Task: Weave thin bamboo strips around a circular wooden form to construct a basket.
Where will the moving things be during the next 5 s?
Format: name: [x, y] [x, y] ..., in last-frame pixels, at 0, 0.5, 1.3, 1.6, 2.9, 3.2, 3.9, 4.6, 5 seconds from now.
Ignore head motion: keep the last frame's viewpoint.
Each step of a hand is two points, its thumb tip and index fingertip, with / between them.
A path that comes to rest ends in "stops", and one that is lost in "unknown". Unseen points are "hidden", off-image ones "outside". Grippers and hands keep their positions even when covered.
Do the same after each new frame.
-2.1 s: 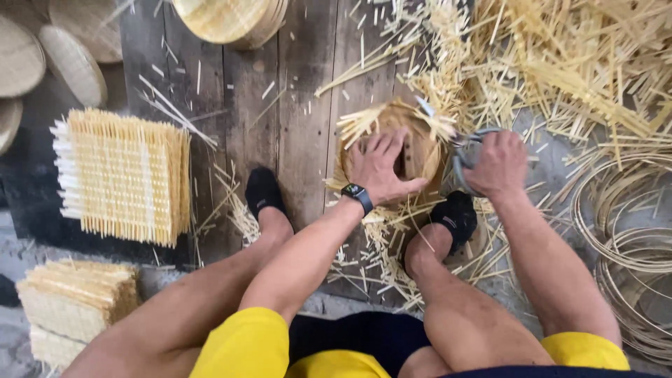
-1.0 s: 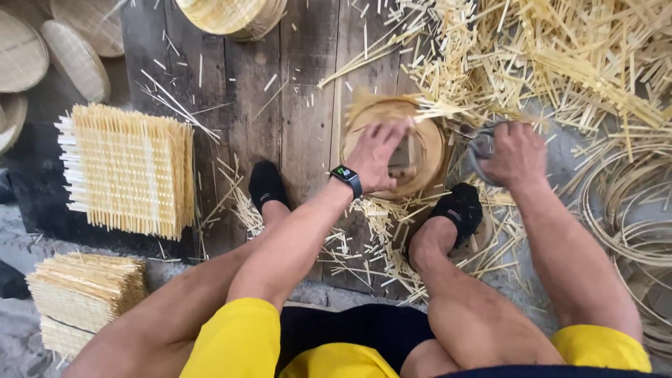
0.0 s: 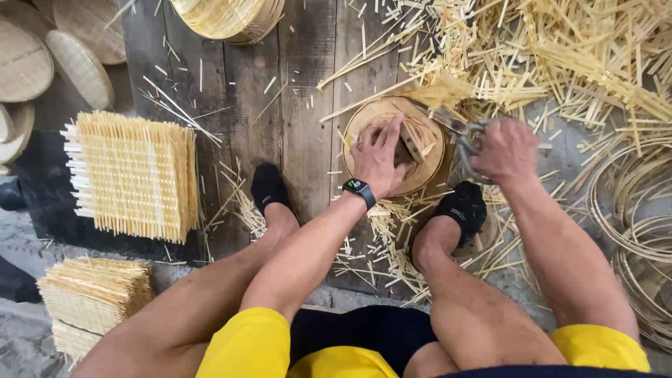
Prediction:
large metal scissors: [462, 132] [467, 143] [535, 117] [536, 128] stops
round wooden form with handle: [394, 145] [390, 150] [396, 156] [393, 168] [400, 152] [391, 151] [395, 175] [495, 160] [497, 168]
round woven bamboo basket: [394, 147] [390, 152] [396, 157] [393, 169] [400, 153] [391, 152] [394, 172] [373, 126] [276, 3]
left hand: [406, 169]/[397, 113] [386, 178]/[415, 131] [393, 118]/[380, 100] [411, 119]/[403, 117] [370, 179]/[371, 176] [358, 172]/[358, 173] [361, 137]/[367, 145] [349, 178]/[354, 152] [277, 64]/[284, 50]
right hand: [464, 148]/[495, 137] [474, 157]/[501, 145] [512, 153]/[561, 139] [435, 160]/[442, 155] [434, 178]/[432, 184] [426, 177]/[447, 161] [390, 208]/[411, 155] [486, 193]/[533, 150] [488, 201]/[537, 159]

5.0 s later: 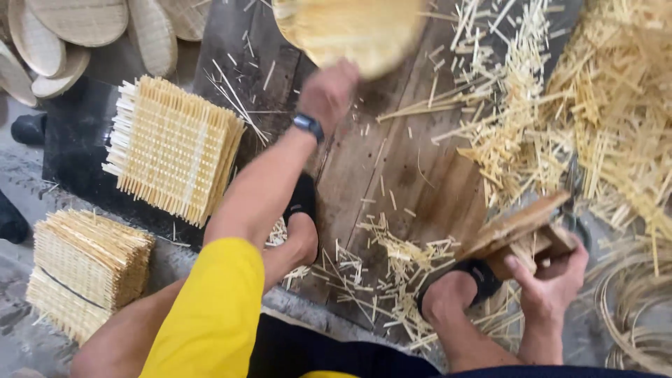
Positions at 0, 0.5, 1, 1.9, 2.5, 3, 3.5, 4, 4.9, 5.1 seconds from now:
round wooden form with handle: [522, 231] [500, 226] [422, 205] stops
round woven bamboo basket: [357, 26] [317, 4] [329, 10] [334, 39] [334, 42] [332, 41] [328, 41] [326, 44] stops
left hand: [343, 80]/[353, 70] [329, 53]/[327, 32] [271, 37]/[272, 38] [293, 42]/[295, 47] [286, 42]/[294, 52] [288, 41]/[304, 53] [288, 47]/[299, 59] [294, 49]/[307, 58] [291, 55]/[297, 55] [282, 54]/[292, 45]
right hand: [510, 259]/[561, 233] [485, 248]/[541, 220] [427, 160]/[444, 121] [376, 15]/[371, 14] [373, 26]/[377, 34] [373, 29]/[377, 32] [363, 21]/[366, 22] [360, 17]/[362, 23] [371, 15]/[376, 33] [377, 12]/[384, 42]

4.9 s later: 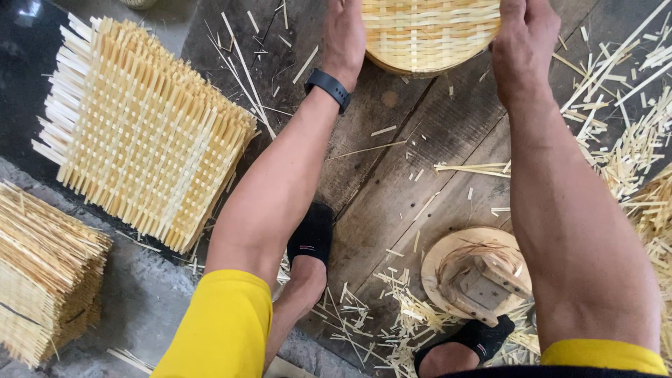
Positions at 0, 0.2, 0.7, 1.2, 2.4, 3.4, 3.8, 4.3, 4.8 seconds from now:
woven bamboo mat: [145, 132] [145, 132] [145, 132] [142, 166] [514, 247] [498, 271] stops
left hand: outside outside outside [210, 186]/[190, 173] [440, 284]/[460, 273] [410, 168]/[384, 128] [476, 244]/[476, 203] outside [590, 346]/[581, 331]
right hand: outside/[504, 15] outside/[501, 28] [601, 44]/[599, 53] [467, 292]/[518, 252] [512, 247]/[517, 238] [549, 347]/[552, 347] outside outside outside

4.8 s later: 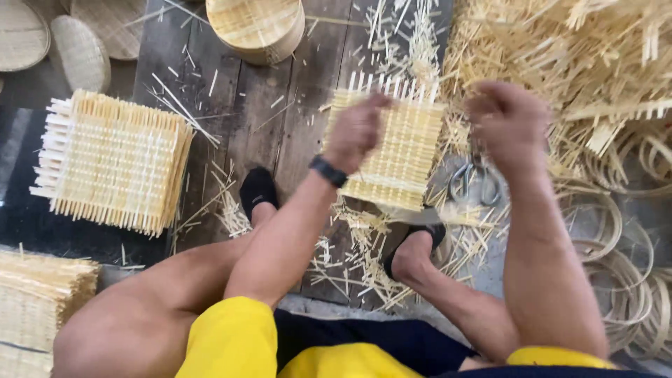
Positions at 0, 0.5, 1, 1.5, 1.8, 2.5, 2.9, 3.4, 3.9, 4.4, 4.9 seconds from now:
large metal scissors: [476, 168] [476, 168] [476, 168] [476, 168] [476, 168] [476, 168] [476, 168] [476, 168] [476, 168] [472, 185] [467, 189]
round wooden form with handle: hidden hidden hidden hidden hidden hidden hidden hidden [379, 147] [372, 163] [386, 150]
woven bamboo mat: [386, 145] [386, 145] [386, 145] [386, 145] [386, 145] [386, 145] [396, 161] [383, 163] [383, 152] [380, 160] [394, 146]
bamboo hoop: [425, 163] [404, 153] [377, 151] [376, 152] [381, 151] [385, 166] [384, 174] [381, 170] [377, 168] [373, 164] [387, 151]
left hand: [371, 89]/[395, 108] [349, 93]/[348, 113] [333, 142]/[330, 139] [334, 142]/[329, 137] [337, 144]/[333, 141] [359, 132]/[358, 123] [378, 125]/[383, 125] [381, 122]/[373, 127] [363, 180]/[380, 169] [392, 177]/[369, 139] [398, 181]/[392, 132]
right hand: [469, 100]/[469, 92] [483, 112]/[473, 138] [420, 155]/[427, 150] [419, 154]/[425, 152] [421, 152]/[427, 150] [376, 180]/[388, 153] [372, 171]/[371, 143] [409, 119]/[414, 134] [490, 206]/[490, 205] [453, 214]/[467, 209] [449, 207]/[463, 203]

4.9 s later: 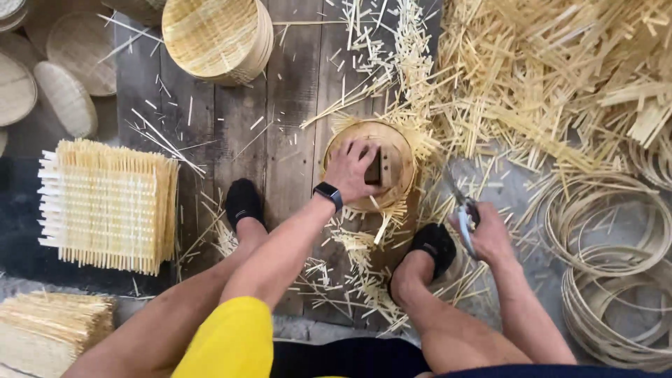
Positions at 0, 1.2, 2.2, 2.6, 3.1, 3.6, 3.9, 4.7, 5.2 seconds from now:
large metal scissors: [462, 205] [442, 178] [436, 174] [438, 175] [441, 175] [439, 169] [440, 168] [435, 170] [442, 171]
round wooden form with handle: [370, 164] [377, 177] [373, 181] [374, 180] [372, 180] stops
woven bamboo mat: [372, 165] [377, 179] [370, 182] stops
bamboo hoop: [371, 165] [377, 178] [373, 182] [374, 181] [372, 181] stops
left hand: [387, 196]/[375, 142] [387, 203]/[368, 142] [394, 203]/[353, 154] [381, 209]/[368, 148] [378, 209]/[363, 147] [394, 202]/[376, 149] [385, 202]/[380, 155] [379, 205]/[367, 149] [383, 212]/[385, 154]
right hand: [449, 219]/[469, 211] [445, 185]/[465, 184] [451, 186]/[460, 183] [450, 191]/[461, 180] [453, 187]/[462, 182] [445, 180]/[463, 178] [454, 182]/[465, 185] [439, 189]/[454, 166] [464, 178]/[464, 176]

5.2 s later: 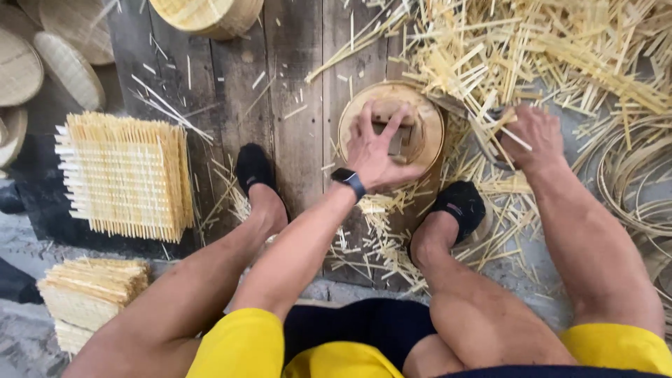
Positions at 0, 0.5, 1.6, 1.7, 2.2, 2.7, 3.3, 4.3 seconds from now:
large metal scissors: [478, 121] [463, 118] [536, 112] stops
round wooden form with handle: [392, 133] [394, 138] [396, 158] [400, 149] [405, 149] [400, 150] [425, 150] [505, 164]
woven bamboo mat: [392, 134] [394, 139] [396, 159] [400, 150] [405, 152] [399, 152] [384, 143] outside
bamboo hoop: [392, 134] [394, 139] [396, 159] [400, 150] [405, 152] [399, 152] [384, 143] outside
left hand: [409, 172]/[409, 106] [390, 178]/[426, 131] [395, 98]/[391, 88] [358, 103]/[353, 105] [355, 136]/[361, 139] [360, 163]/[363, 160] [332, 122]/[350, 128] [220, 30]/[233, 15]
right hand: [508, 128]/[508, 126] [489, 131]/[505, 118] [438, 154]/[442, 157] [440, 165]/[441, 168] [450, 167]/[443, 171] [441, 174]/[483, 142] [432, 168]/[453, 129] [528, 177]/[529, 155]

